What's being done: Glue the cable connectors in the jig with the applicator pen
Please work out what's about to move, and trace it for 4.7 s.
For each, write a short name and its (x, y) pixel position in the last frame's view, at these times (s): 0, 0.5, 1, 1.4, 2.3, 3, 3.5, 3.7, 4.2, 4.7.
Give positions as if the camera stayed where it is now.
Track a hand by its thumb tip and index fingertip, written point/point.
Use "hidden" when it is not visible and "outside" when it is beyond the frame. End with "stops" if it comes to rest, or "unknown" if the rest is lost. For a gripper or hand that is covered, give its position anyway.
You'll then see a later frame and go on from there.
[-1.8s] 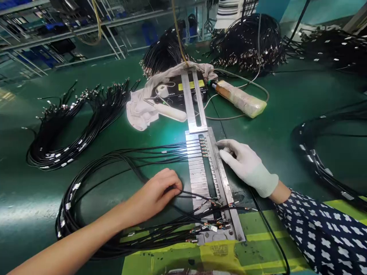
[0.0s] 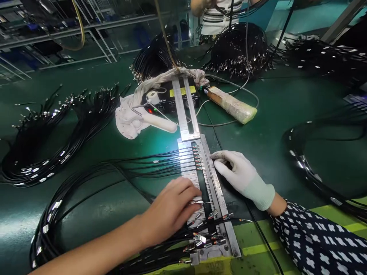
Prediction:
black cable with metal connectors: (131, 182) (126, 171) (128, 169) (130, 162) (126, 166) hidden hidden hidden hidden hidden
left hand: (196, 200)/(200, 196) (161, 192)/(164, 192) (171, 183)/(186, 176) (173, 175)/(188, 171) (191, 177)/(202, 173) (172, 187)/(181, 185) (172, 184)/(186, 178) (172, 187)/(186, 179) (176, 179)/(186, 173) (182, 143)/(178, 143)
right hand: (217, 165)/(212, 163) (205, 192)/(208, 191) (216, 162)/(212, 162) (216, 162)/(212, 162) (217, 161)/(213, 162) (223, 157)/(219, 159) (221, 159)/(218, 162) (220, 159)/(217, 162) (205, 168)/(206, 156) (206, 164)/(201, 160)

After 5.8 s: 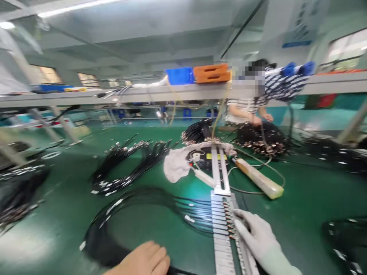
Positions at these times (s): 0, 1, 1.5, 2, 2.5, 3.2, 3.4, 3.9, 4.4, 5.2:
black cable with metal connectors: hidden hidden (124, 246) (142, 238) (138, 223) (161, 224) (165, 221) (169, 222) (157, 230) (155, 232)
left hand: (181, 260)/(181, 242) (131, 176)/(126, 173) (162, 274)/outside (203, 253)/(205, 247) (165, 247)/(167, 242) (210, 237)/(220, 235) (211, 236)/(221, 233) (211, 239)/(222, 235) (208, 249)/(217, 239) (201, 264)/(205, 261)
right hand: (235, 221)/(232, 216) (234, 221)/(235, 218) (235, 220)/(234, 214) (247, 232)/(242, 223) (230, 261)/(226, 261) (248, 228)/(244, 224) (249, 228)/(244, 225) (249, 228)/(244, 224) (249, 228)/(245, 226) (248, 229)/(244, 228)

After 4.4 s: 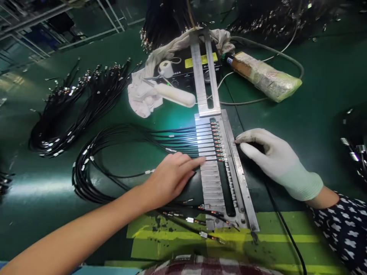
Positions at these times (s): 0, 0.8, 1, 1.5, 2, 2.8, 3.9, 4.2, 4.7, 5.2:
black cable with metal connectors: hidden (126, 187) (132, 185) (123, 179) (117, 196) (125, 180) (140, 173) (138, 174) (116, 188) (116, 188)
left hand: (191, 175)/(203, 163) (185, 188)/(190, 184) (211, 181)/(212, 179) (169, 189)/(170, 181) (174, 197)/(174, 200) (192, 171)/(201, 166) (191, 171)/(206, 162) (199, 175)/(212, 164) (179, 188)/(184, 187) (164, 204)/(170, 203)
right hand: (243, 144)/(238, 143) (241, 146)/(236, 145) (242, 145)/(237, 145) (241, 145)/(236, 145) (202, 193)/(204, 186) (243, 147)/(238, 142) stops

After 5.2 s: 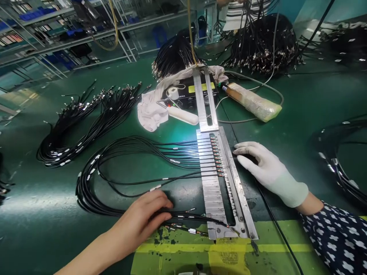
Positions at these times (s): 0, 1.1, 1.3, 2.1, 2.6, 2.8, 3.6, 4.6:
black cable with metal connectors: (118, 212) (120, 211) (123, 185) (148, 180) (140, 188) (133, 194) hidden hidden
black cable with metal connectors: hidden hidden hidden hidden hidden (132, 217) (138, 192) (147, 183)
left hand: (169, 212)/(174, 212) (165, 207)/(167, 209) (171, 183)/(175, 182) (201, 183)/(212, 177) (196, 193)/(209, 183) (192, 225)/(197, 222) (198, 195)/(208, 190) (195, 192)/(209, 183)
right hand: (239, 157)/(235, 156) (243, 162)/(238, 161) (239, 167)/(234, 166) (240, 166)/(234, 164) (240, 167)/(235, 166) (242, 176)/(237, 173) (243, 174)/(238, 174) (242, 172)/(238, 172)

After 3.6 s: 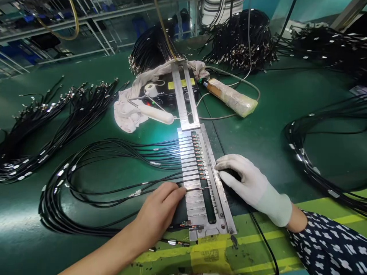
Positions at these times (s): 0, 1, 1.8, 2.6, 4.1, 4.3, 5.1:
black cable with metal connectors: (106, 205) (118, 193) (99, 211) hidden hidden hidden hidden
black cable with metal connectors: hidden hidden (91, 233) (118, 196) hidden hidden hidden
left hand: (178, 198)/(188, 191) (175, 195)/(190, 184) (160, 226)/(166, 219) (167, 196)/(187, 188) unknown

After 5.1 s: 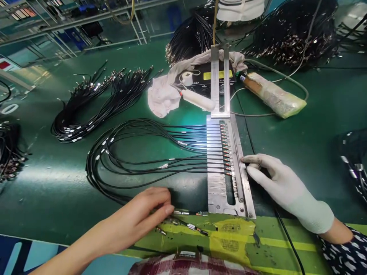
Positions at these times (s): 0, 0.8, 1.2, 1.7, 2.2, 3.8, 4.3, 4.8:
black cable with metal connectors: (118, 197) (130, 187) (137, 180) (148, 177) (161, 171) hidden hidden hidden
left hand: (172, 209)/(164, 219) (175, 195)/(183, 191) (185, 191)/(192, 180) (200, 181)/(214, 176) (207, 182)/(220, 175) unknown
right hand: (247, 167)/(242, 163) (205, 194)/(214, 194) (223, 183)/(223, 174) (247, 160)/(245, 151) (249, 159)/(245, 152) (249, 161)/(244, 157) (251, 163)/(244, 157) (251, 160)/(246, 158)

